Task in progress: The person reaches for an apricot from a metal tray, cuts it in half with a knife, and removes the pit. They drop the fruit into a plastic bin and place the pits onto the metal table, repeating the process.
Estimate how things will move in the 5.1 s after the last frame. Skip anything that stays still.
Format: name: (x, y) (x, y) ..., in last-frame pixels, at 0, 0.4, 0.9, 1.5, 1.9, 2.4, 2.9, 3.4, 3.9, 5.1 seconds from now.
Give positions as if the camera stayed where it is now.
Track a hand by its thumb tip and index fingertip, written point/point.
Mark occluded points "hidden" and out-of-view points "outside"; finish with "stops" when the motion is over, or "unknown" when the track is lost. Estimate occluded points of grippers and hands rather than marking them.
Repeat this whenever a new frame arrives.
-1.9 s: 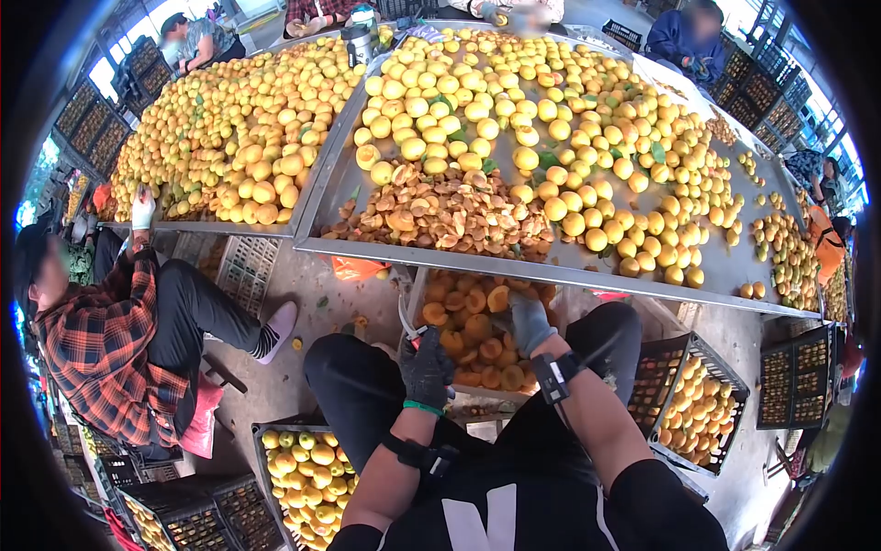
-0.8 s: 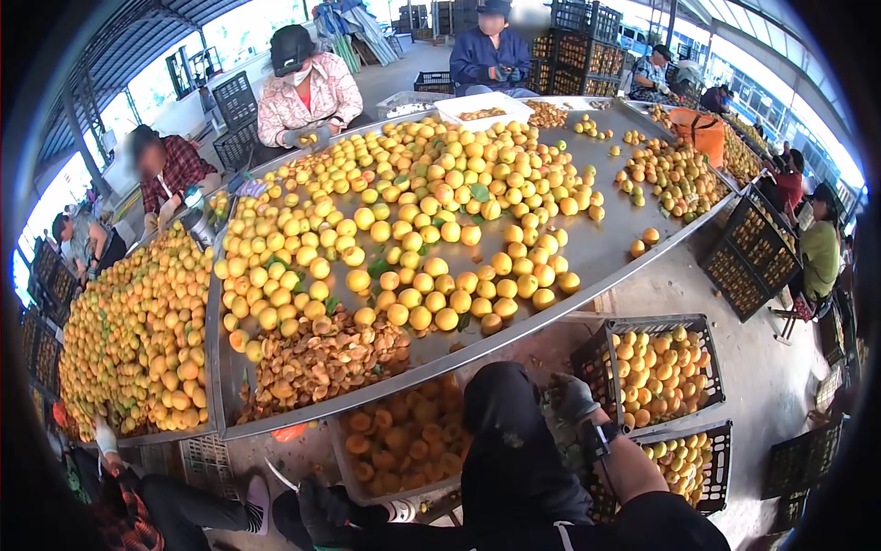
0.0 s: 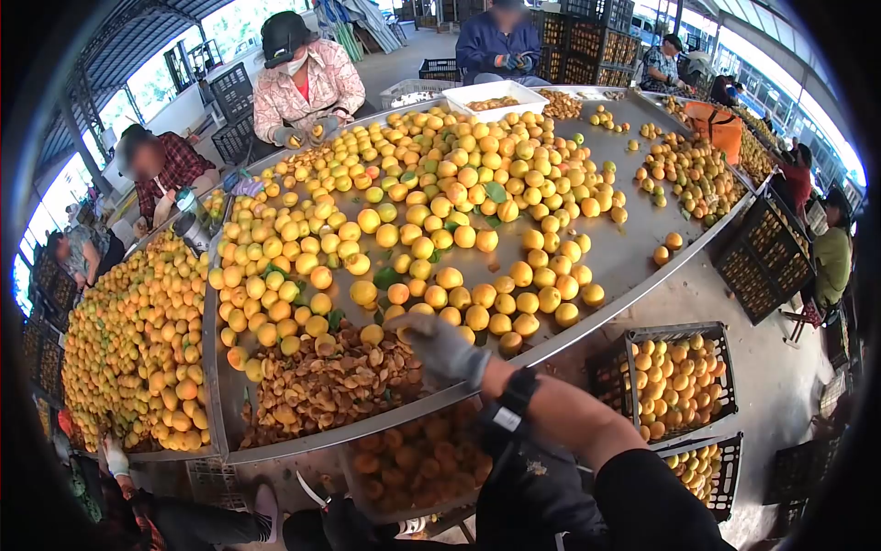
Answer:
curved knife with red handle: (322, 501) (328, 497) (387, 496) (425, 545) (426, 549) (436, 548) (444, 548) (440, 546) (430, 535) (338, 543)
yellow-orange apricot: hidden hidden (441, 470) (443, 534) (441, 542) (450, 542) (449, 543) (454, 549) (448, 539) (444, 492)
left hand: (330, 501)/(344, 516) (337, 497)/(347, 506) (401, 504)/(389, 501) outside/(427, 540) outside/(435, 542) outside/(460, 547) outside/(434, 540) outside/(466, 538) outside/(428, 534) (373, 549)/(352, 542)
right hand: (404, 336)/(392, 325) (520, 278)/(509, 264) (450, 463)/(417, 452) outside/(425, 528) outside/(421, 537) outside/(429, 543) outside/(430, 538) outside/(436, 547) outside/(433, 533) (461, 481)/(422, 473)

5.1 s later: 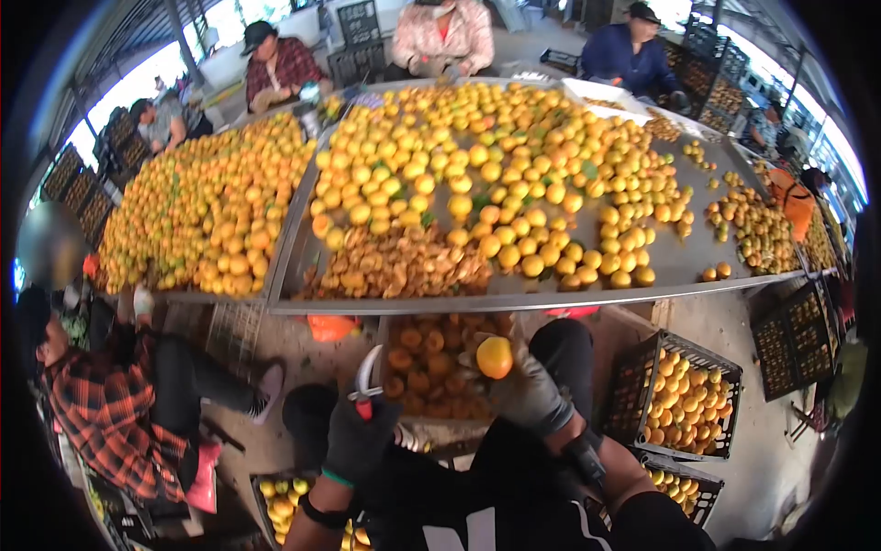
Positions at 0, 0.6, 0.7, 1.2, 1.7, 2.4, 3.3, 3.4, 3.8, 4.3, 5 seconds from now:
curved knife with red handle: (363, 393) (441, 452) (443, 456) (444, 457) (443, 457) (437, 457) (431, 440) (429, 439) (424, 439) (432, 429) (440, 425)
yellow-orange apricot: (494, 357) (469, 427) (468, 427) (467, 433) (465, 435) (466, 437) (467, 430) (465, 429) (460, 429) (467, 420) (474, 413)
left hand: (394, 409)/(376, 398) (435, 457)/(439, 428) (437, 461)/(441, 432) (435, 460)/(440, 434) (435, 462)/(438, 435) (434, 456)/(437, 438) (433, 441)/(432, 425) (434, 439)/(432, 424) (434, 440)/(429, 425) (444, 440)/(434, 419) (450, 441)/(452, 417)
right hand: (515, 345)/(480, 336) (462, 456)/(454, 416) (461, 457)/(452, 416) (463, 462)/(453, 425) (462, 464)/(449, 428) (452, 462)/(445, 427) (452, 448)/(449, 414) (449, 451)/(446, 417) (444, 453)/(440, 420) (454, 436)/(449, 403) (471, 413)/(460, 399)

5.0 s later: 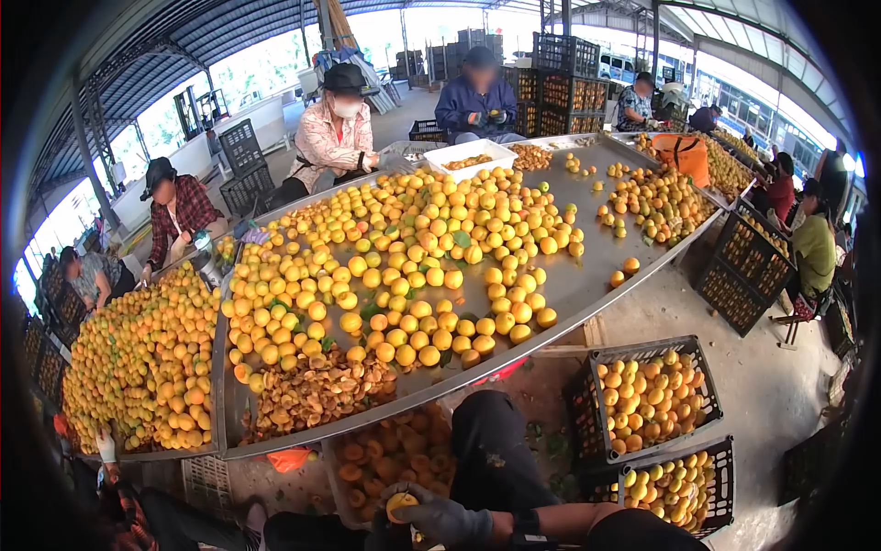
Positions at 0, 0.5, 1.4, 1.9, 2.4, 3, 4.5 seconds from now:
curved knife with red handle: (389, 521) (392, 517) (388, 516) (387, 519) (384, 521) (354, 521) (394, 522)
yellow-orange apricot: (402, 507) (395, 499) (381, 499) (383, 502) (381, 505) (383, 509) (390, 530)
left hand: (411, 531)/(402, 511) (406, 524)/(395, 512) (394, 526)/(374, 512) (389, 527)/(373, 514) (383, 528)/(373, 520) (374, 529)/(349, 516) (404, 539)/(374, 510)
right hand: (397, 508)/(387, 498) (392, 508)/(383, 487) (387, 500)/(373, 487) (391, 496)/(374, 495) (387, 508)/(373, 495) (392, 488)/(376, 508) (389, 545)/(364, 521)

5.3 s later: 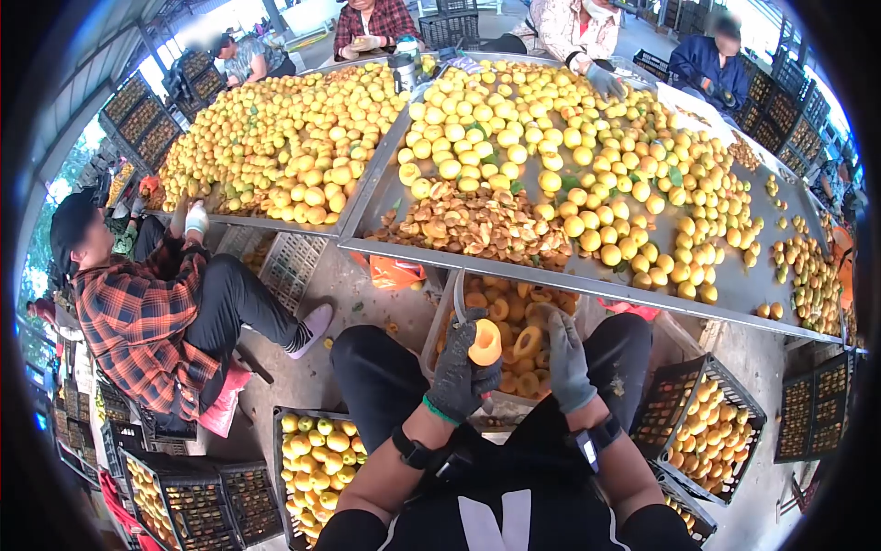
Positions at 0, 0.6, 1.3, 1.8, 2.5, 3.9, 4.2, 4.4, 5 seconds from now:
curved knife with red handle: (461, 314) (459, 322) (473, 316) (479, 348) (407, 360) (391, 380) (396, 368) (404, 361) (435, 365)
yellow-orange apricot: (483, 342) (471, 348) (498, 337) (504, 382) (537, 396) (477, 420) (469, 415) (486, 418) (494, 415)
left hand: (469, 326)/(482, 318) (471, 338)/(473, 324) (482, 325)/(481, 323) (483, 371)/(491, 357) (413, 345)/(430, 333) (398, 360)/(412, 350) (403, 352)/(417, 343) (411, 346)/(426, 334) (435, 346)/(451, 331)
right hand: (546, 323)/(542, 310) (513, 354)/(512, 341) (503, 384)/(494, 364) (483, 446)/(473, 437) (556, 384)/(530, 367) (473, 411)/(459, 400) (475, 432)/(473, 415) (475, 430)/(472, 423) (481, 415)/(480, 412)

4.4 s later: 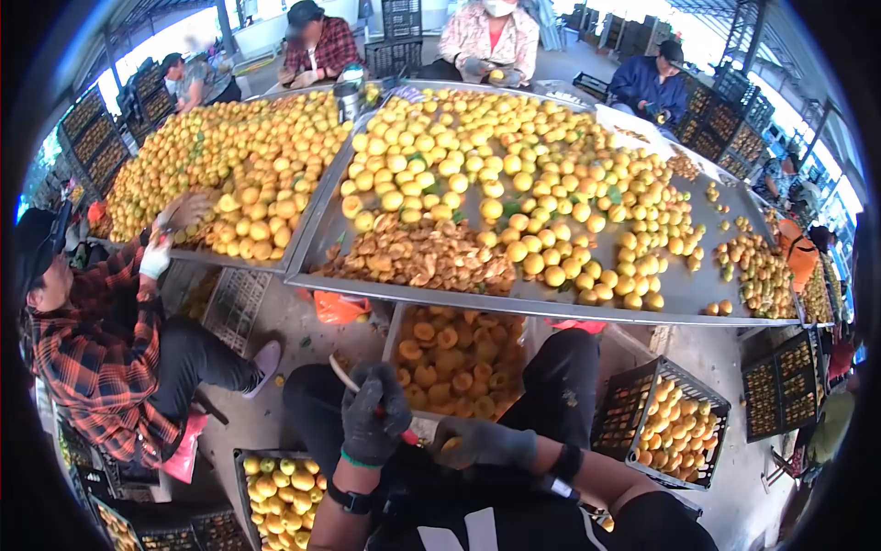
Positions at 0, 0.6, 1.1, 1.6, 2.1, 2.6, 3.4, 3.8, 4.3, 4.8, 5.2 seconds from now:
curved knife with red handle: (366, 398) (396, 399) (411, 407) (408, 410) (407, 407) (369, 395) (362, 385) (375, 385) (385, 369) (393, 377) (392, 376)
yellow-orange apricot: (452, 445) (460, 442) (471, 450) (470, 467) (471, 455) (476, 440) (463, 369) hidden hidden hidden hidden
yellow-orange apricot: hidden hidden hidden hidden hidden hidden hidden hidden (561, 211) (568, 270) hidden
left hand: (371, 384)/(385, 371) (394, 381)/(408, 365) (439, 403)/(442, 396) (420, 406)/(430, 407) (420, 386)/(435, 397) (350, 366)/(371, 374) (352, 362)/(367, 370) (370, 363)/(382, 375) (392, 359)/(404, 371) (404, 363)/(405, 374) (404, 368)/(409, 380)
right hand: (443, 458)/(438, 451) (447, 443)/(445, 440) (461, 465)/(453, 444) (466, 474)/(455, 451) (460, 466)/(454, 442) (485, 418)/(470, 425) (462, 357)/(462, 346) (503, 300)/(498, 287) (564, 219)/(564, 206) (567, 262)/(562, 255) (633, 349)/(618, 340)

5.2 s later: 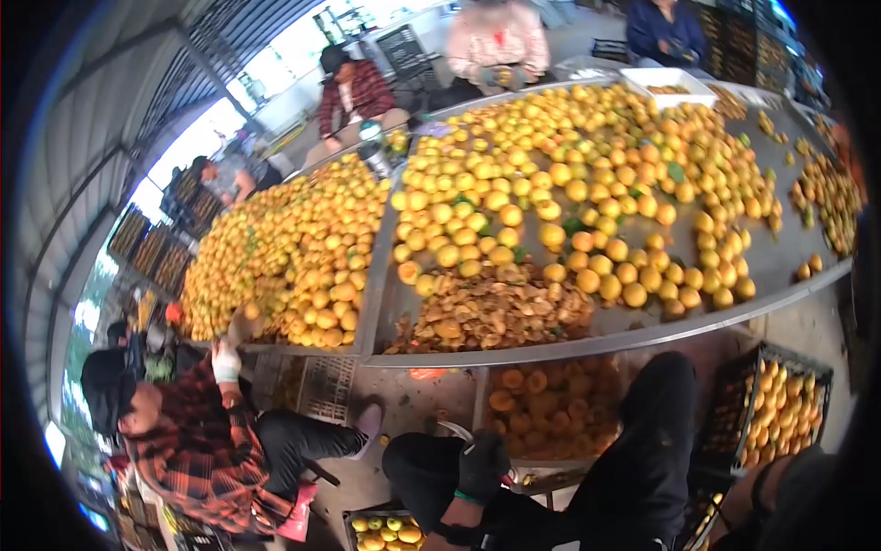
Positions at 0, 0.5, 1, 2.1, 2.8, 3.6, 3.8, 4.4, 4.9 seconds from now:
curved knife with red handle: (475, 444) hidden hidden (552, 480) (559, 492) (552, 469) (536, 457) (550, 505) (558, 514)
yellow-orange apricot: hidden hidden hidden (590, 478) (578, 499) (573, 474) (579, 467) (596, 483) (584, 504)
left hand: (486, 434)/(492, 445) (521, 463)/(528, 456) (560, 482)/(548, 470) (565, 503)/(558, 486) (559, 509)/(553, 489) (571, 499)/(559, 470) (558, 489)/(550, 458) (560, 512)/(550, 479) (545, 516)/(548, 497)

